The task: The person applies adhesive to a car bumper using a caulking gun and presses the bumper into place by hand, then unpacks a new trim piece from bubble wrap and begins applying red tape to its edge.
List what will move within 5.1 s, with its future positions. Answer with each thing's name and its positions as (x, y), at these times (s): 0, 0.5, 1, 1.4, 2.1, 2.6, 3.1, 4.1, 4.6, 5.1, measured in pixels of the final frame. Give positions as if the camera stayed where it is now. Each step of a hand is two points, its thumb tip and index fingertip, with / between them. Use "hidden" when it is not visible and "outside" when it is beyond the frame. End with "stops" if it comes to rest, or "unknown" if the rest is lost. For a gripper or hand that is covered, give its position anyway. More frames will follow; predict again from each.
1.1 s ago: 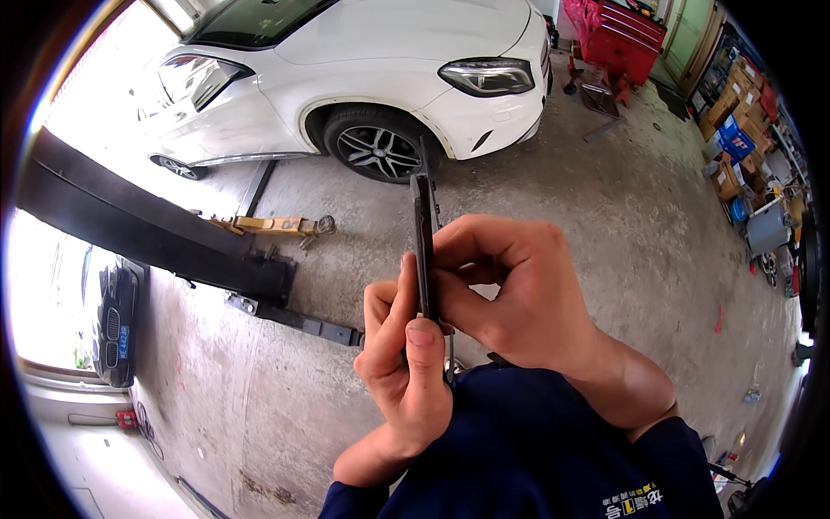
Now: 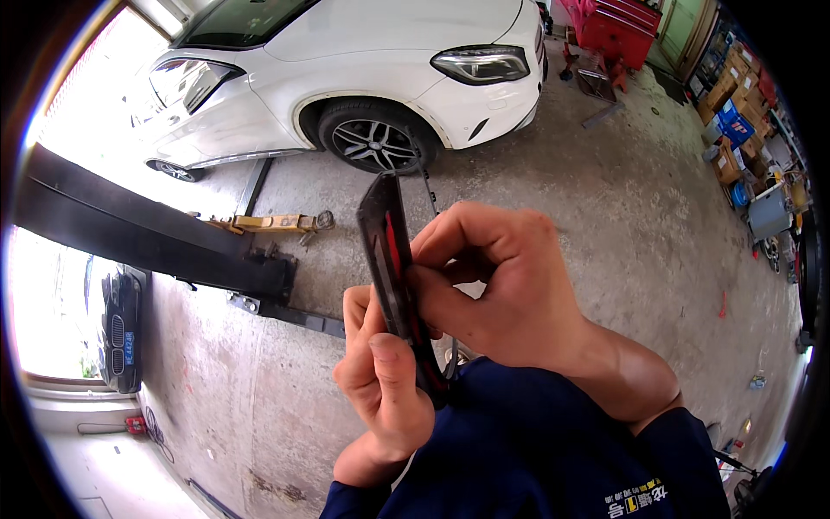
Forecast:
curved black trim with red tape: (399, 292) (403, 287) (399, 271) (322, 292) (472, 312) (415, 232) (438, 255) (436, 266) stops
left hand: (376, 345)/(394, 273) (383, 333)/(394, 265) (408, 340)/(388, 262) (254, 259)/(340, 241) (494, 284)/(471, 312) (509, 299)/(514, 280) (521, 356)/(522, 347) (519, 348)/(526, 354) (522, 349)/(527, 351) (525, 357)/(527, 360)
right hand: (422, 276)/(415, 265) (418, 285)/(405, 266) (409, 297)/(403, 275) (447, 234)/(454, 152) (532, 214)/(490, 279) (552, 293)/(509, 290) (528, 346)/(519, 303) (515, 381)/(524, 308) (538, 355)/(536, 306) (537, 374)/(534, 324)

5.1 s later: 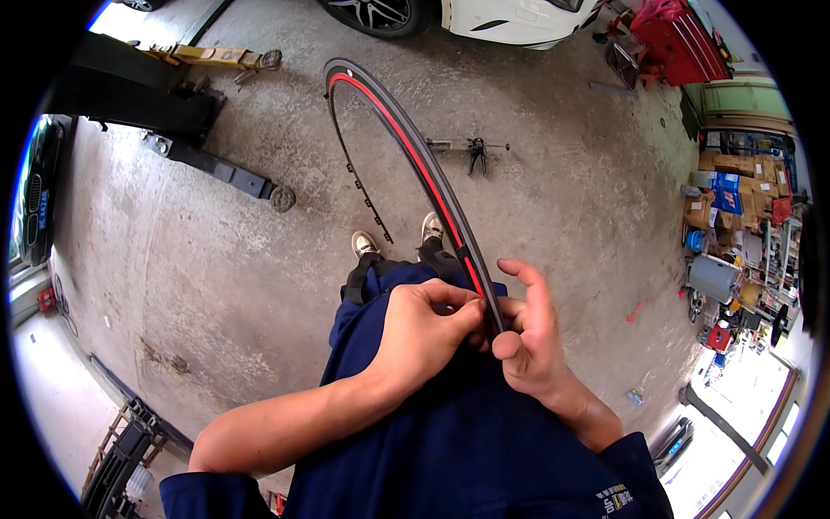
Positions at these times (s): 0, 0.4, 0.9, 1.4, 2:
curved black trim with red tape: (407, 140) (413, 139) (436, 134) (429, 131) (421, 145)
right hand: (511, 353)/(504, 266) (507, 353)/(500, 266) (519, 357)/(513, 262) (504, 368)/(508, 260) (517, 347)/(507, 259)

